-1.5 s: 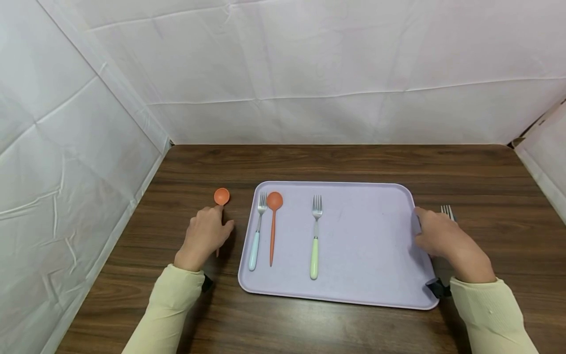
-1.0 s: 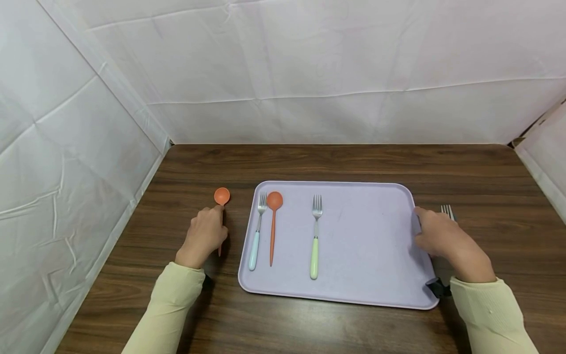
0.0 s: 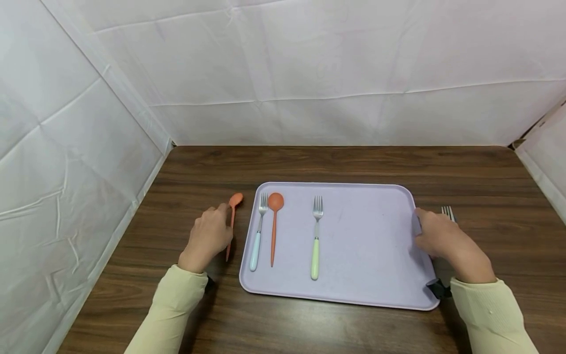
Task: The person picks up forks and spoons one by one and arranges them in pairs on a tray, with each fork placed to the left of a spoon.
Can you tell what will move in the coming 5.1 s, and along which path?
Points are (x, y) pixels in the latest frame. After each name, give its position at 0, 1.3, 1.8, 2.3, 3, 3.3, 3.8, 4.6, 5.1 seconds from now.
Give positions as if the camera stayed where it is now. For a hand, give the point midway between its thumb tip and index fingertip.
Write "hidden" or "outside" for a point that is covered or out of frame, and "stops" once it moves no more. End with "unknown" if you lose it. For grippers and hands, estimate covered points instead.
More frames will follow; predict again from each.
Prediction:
orange spoon: (233, 219) (232, 217) (236, 216) (242, 217) (249, 216) (253, 216) (261, 215) (273, 214) (282, 215)
left hand: (233, 219) (236, 223) (240, 220) (246, 219) (252, 225) (257, 223) (264, 221) (276, 219) (281, 224)

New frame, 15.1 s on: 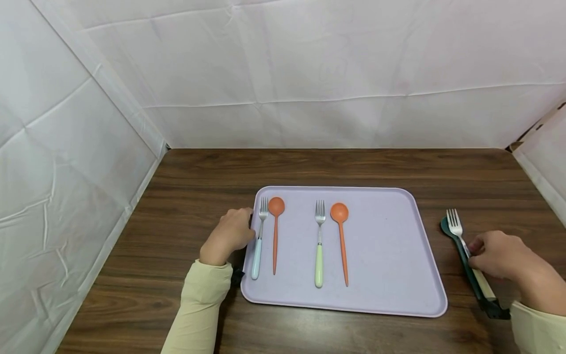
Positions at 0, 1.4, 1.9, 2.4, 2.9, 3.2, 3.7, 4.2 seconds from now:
fork with cream handle: (468, 253) (442, 242) (431, 244) (416, 245) (402, 246) stops
right hand: (468, 254) (436, 240) (424, 240) (412, 239) (400, 243) (398, 244) (402, 239) (422, 235)

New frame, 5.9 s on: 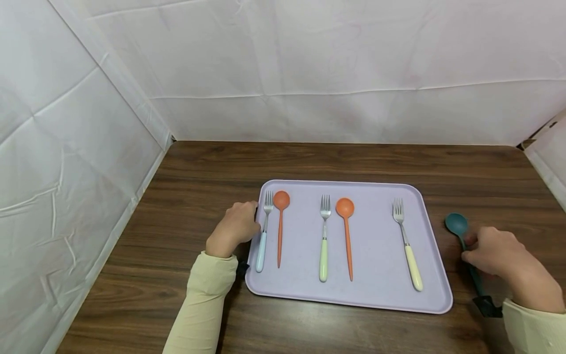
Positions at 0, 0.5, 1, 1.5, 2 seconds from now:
dark teal spoon: (465, 250) (461, 244) (450, 238) (433, 239) (423, 240)
right hand: (463, 246) (455, 240) (443, 232) (427, 234) (419, 237)

